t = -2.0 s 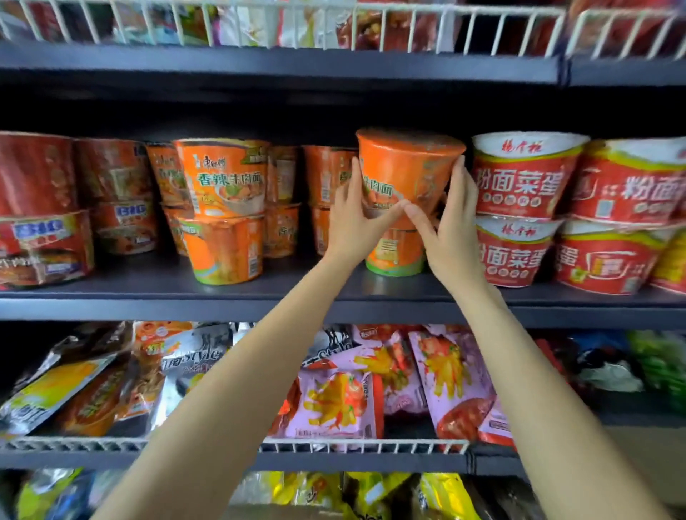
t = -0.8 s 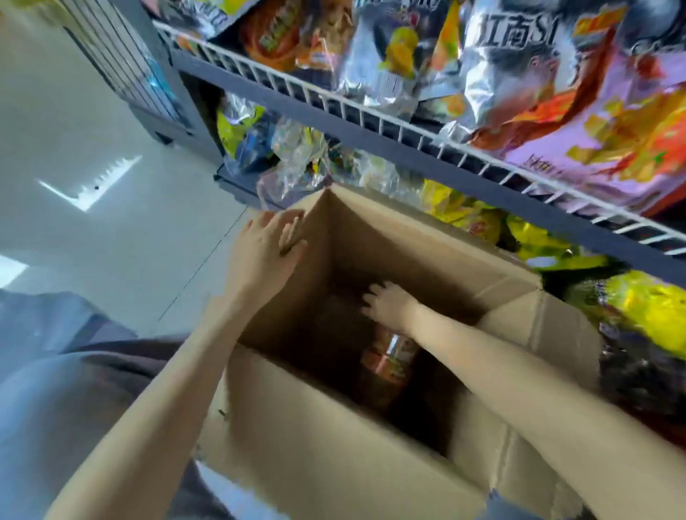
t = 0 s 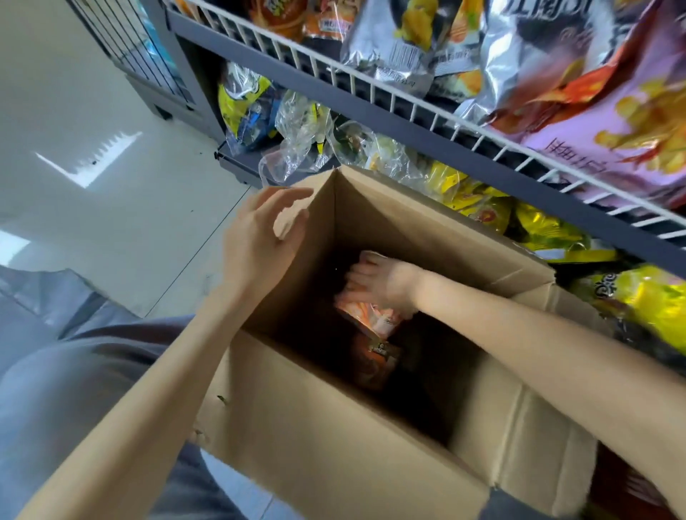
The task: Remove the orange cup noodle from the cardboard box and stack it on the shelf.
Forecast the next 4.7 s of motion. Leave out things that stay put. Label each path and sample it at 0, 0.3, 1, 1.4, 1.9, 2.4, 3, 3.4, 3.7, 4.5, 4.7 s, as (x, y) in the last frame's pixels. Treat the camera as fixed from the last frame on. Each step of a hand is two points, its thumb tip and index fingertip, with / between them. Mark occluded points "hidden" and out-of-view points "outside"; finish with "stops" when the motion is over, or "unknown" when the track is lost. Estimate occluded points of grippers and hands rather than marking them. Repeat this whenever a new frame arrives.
orange cup noodle: (370, 306) (412, 198) hidden hidden hidden hidden hidden hidden hidden hidden hidden
orange cup noodle: (374, 362) (374, 362) (374, 362) (374, 362) (374, 362) (363, 331) (365, 328) (378, 320) (332, 289) hidden hidden
open cardboard box: (381, 348) (381, 348) (381, 348) (381, 348) (384, 343) (382, 338) (381, 322) (385, 333) (380, 343) hidden hidden
left hand: (301, 207)/(309, 190) (367, 188)/(370, 199) unknown
right hand: (371, 294)/(334, 283) (454, 204)/(390, 201) unknown

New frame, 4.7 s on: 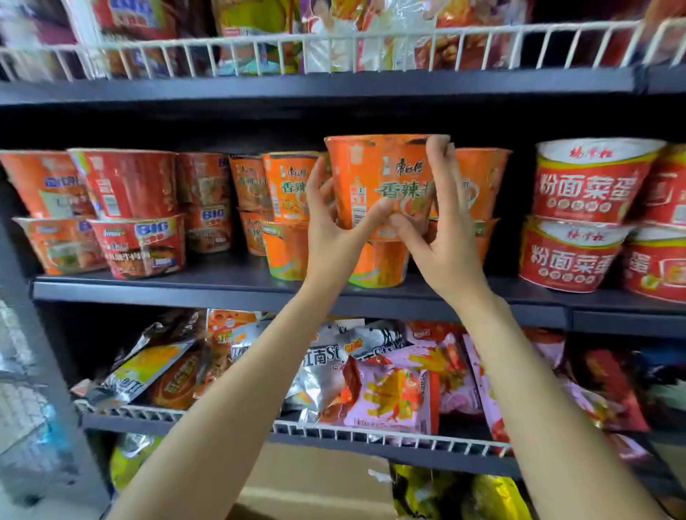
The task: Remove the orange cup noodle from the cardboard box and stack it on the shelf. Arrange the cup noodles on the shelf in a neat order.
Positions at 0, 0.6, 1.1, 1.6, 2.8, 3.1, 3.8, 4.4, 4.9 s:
orange cup noodle: (294, 185) (294, 185) (294, 185) (294, 185) (294, 185) (294, 185) (294, 185) (294, 185) (256, 182)
orange cup noodle: (287, 250) (287, 250) (287, 250) (287, 250) (287, 250) (287, 250) (287, 250) (287, 250) (255, 249)
orange cup noodle: (250, 182) (250, 182) (250, 182) (235, 181) (243, 177) (238, 179) (233, 180) (175, 182) (175, 182)
orange cup noodle: (253, 232) (253, 232) (253, 232) (244, 227) (252, 231) (252, 230) (246, 227) (209, 224) (209, 224)
left hand: (388, 202)/(328, 163) (292, 245)/(295, 226) (211, 253)/(213, 226) (248, 220)/(238, 194) (246, 224)/(240, 199) (247, 222)/(238, 201) (240, 230)/(238, 201) (248, 214)/(247, 190) (215, 232)/(213, 214)
right hand: (394, 206)/(432, 143) (381, 237)/(384, 211) (228, 257)/(215, 240) (242, 242)/(244, 202) (237, 184)/(280, 152) (239, 181)/(265, 149) (260, 230)/(276, 194) (304, 236)/(316, 215) (261, 247)/(287, 211)

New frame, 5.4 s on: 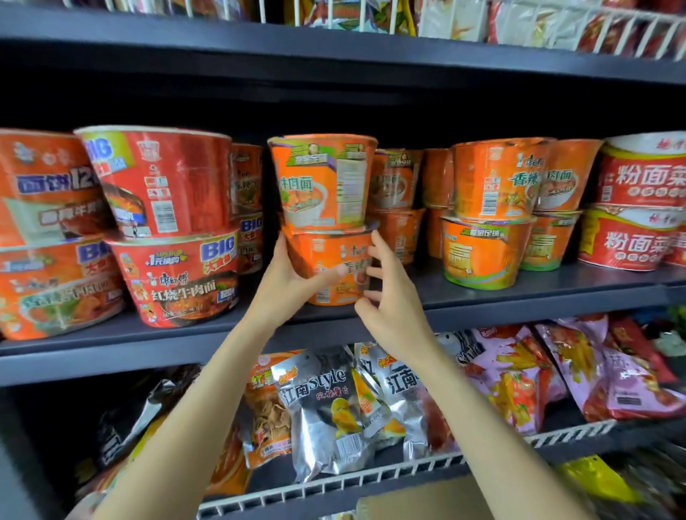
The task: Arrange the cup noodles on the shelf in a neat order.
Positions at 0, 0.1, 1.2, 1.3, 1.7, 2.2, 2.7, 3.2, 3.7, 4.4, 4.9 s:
orange cup noodle: (324, 181) (316, 182) (308, 182) (310, 183) (311, 183) (331, 180) (314, 183) (321, 182) (313, 180) stops
orange cup noodle: (394, 178) (394, 178) (394, 178) (394, 178) (394, 178) (394, 178) (394, 178) (394, 178) (394, 178) (394, 178) (430, 181)
left hand: (350, 268)/(310, 225) (345, 267)/(299, 227) (311, 260)/(276, 235) (313, 261)/(278, 234) (301, 236)/(258, 202) (303, 199)/(291, 171) (308, 206)/(272, 176) (307, 214)/(275, 174) (354, 241)/(337, 201) (424, 253)/(425, 216) (382, 233)/(388, 206)
right hand: (357, 293)/(371, 227) (356, 275)/(366, 220) (316, 273)/(361, 214) (321, 272)/(364, 213) (352, 231)/(378, 184) (343, 176)/(355, 161) (334, 187)/(357, 167) (337, 194)/(364, 164) (410, 241)/(403, 228) (472, 258)/(462, 255) (413, 234)/(411, 203)

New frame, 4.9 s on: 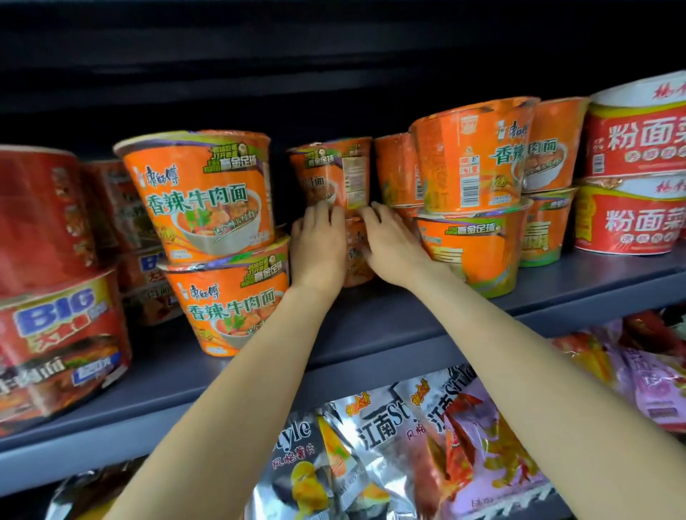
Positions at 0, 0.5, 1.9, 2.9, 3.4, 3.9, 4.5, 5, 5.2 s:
orange cup noodle: (333, 175) (331, 177) (330, 176) (323, 177) (315, 175) (317, 176) (323, 180) (319, 180) (317, 181)
orange cup noodle: (355, 251) (353, 251) (348, 246) (348, 248) (347, 249) (348, 250) (334, 251) (324, 254) (323, 255)
left hand: (329, 248)/(331, 214) (328, 252)/(327, 220) (342, 231)/(320, 202) (335, 239)/(327, 204) (329, 239)/(319, 201) (330, 243)/(321, 201) (294, 270)/(277, 238) (265, 280)/(255, 258) (265, 280)/(255, 259)
right hand: (368, 245)/(360, 206) (359, 231)/(357, 199) (353, 164)/(347, 127) (317, 177)/(331, 140) (310, 184)/(342, 133) (322, 186)/(348, 125) (332, 255)/(361, 214) (316, 247)/(353, 195) (318, 247)/(353, 190)

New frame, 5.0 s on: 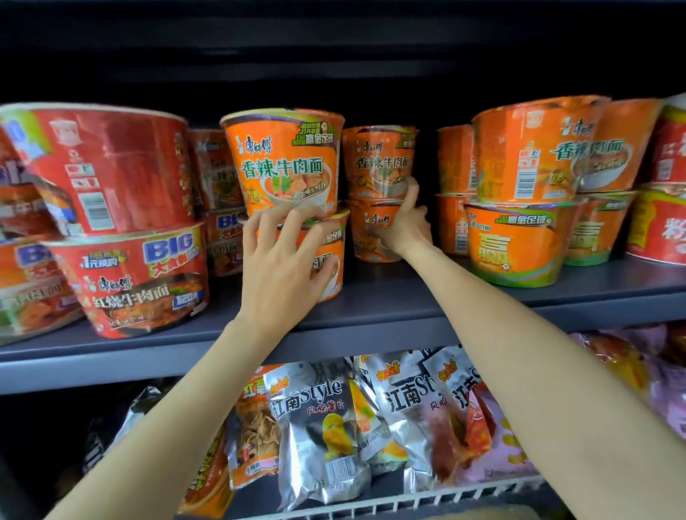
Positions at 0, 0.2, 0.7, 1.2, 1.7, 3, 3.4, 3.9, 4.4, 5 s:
orange cup noodle: (520, 242) (520, 242) (520, 242) (444, 250) (448, 253) (417, 249) stops
orange cup noodle: (535, 150) (535, 150) (535, 150) (450, 157) (444, 154) (407, 160) (410, 160) (437, 157) (419, 158) (406, 160)
orange cup noodle: (379, 162) (379, 163) (423, 163) stops
left hand: (327, 245)/(321, 225) (328, 245)/(321, 226) (466, 243)/(448, 187) (457, 236)/(397, 186) (459, 250)/(396, 192) (395, 240)/(364, 209) (396, 225)/(375, 201) (427, 185)/(409, 157) (401, 193)/(365, 159) (445, 226)/(370, 178)
right hand: (367, 224)/(407, 179) (370, 224)/(408, 174) (568, 224)/(599, 174) (480, 255)/(510, 194) (482, 265)/(499, 201) (411, 251)/(435, 204) (429, 232)/(453, 186) (472, 147)/(488, 122) (449, 143)/(452, 131) (425, 165)/(419, 150)

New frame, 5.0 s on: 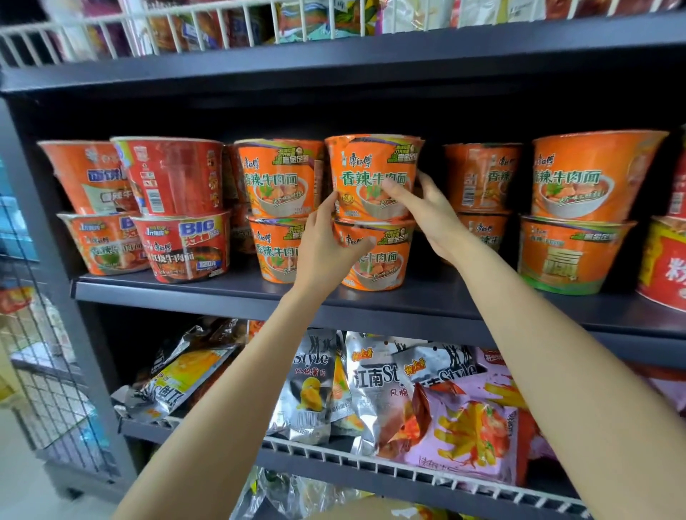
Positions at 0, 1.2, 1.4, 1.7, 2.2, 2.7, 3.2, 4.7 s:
orange cup noodle: (592, 176) (592, 176) (592, 176) (592, 176) (592, 176) (592, 176) (592, 176) (554, 174)
orange cup noodle: (570, 255) (570, 255) (570, 255) (570, 255) (570, 255) (570, 255) (570, 255) (540, 254)
orange cup noodle: (481, 177) (481, 177) (481, 177) (481, 177) (470, 173) (467, 174) (465, 175) (475, 176)
orange cup noodle: (485, 233) (485, 233) (485, 233) (480, 241) (468, 241) (468, 240) stops
left hand: (383, 237)/(339, 191) (480, 254)/(481, 221) (484, 244)/(493, 200) (453, 250)/(457, 222) (444, 236)/(453, 205) (441, 245)/(453, 213) (448, 238)/(447, 196) (579, 249)/(510, 207)
right hand: (379, 185)/(394, 169) (550, 272)/(539, 256) (564, 275)/(550, 257) (501, 245)/(508, 201) (485, 217)/(487, 195) (473, 215)/(487, 190) (464, 231)/(488, 180) (578, 279)/(603, 220)

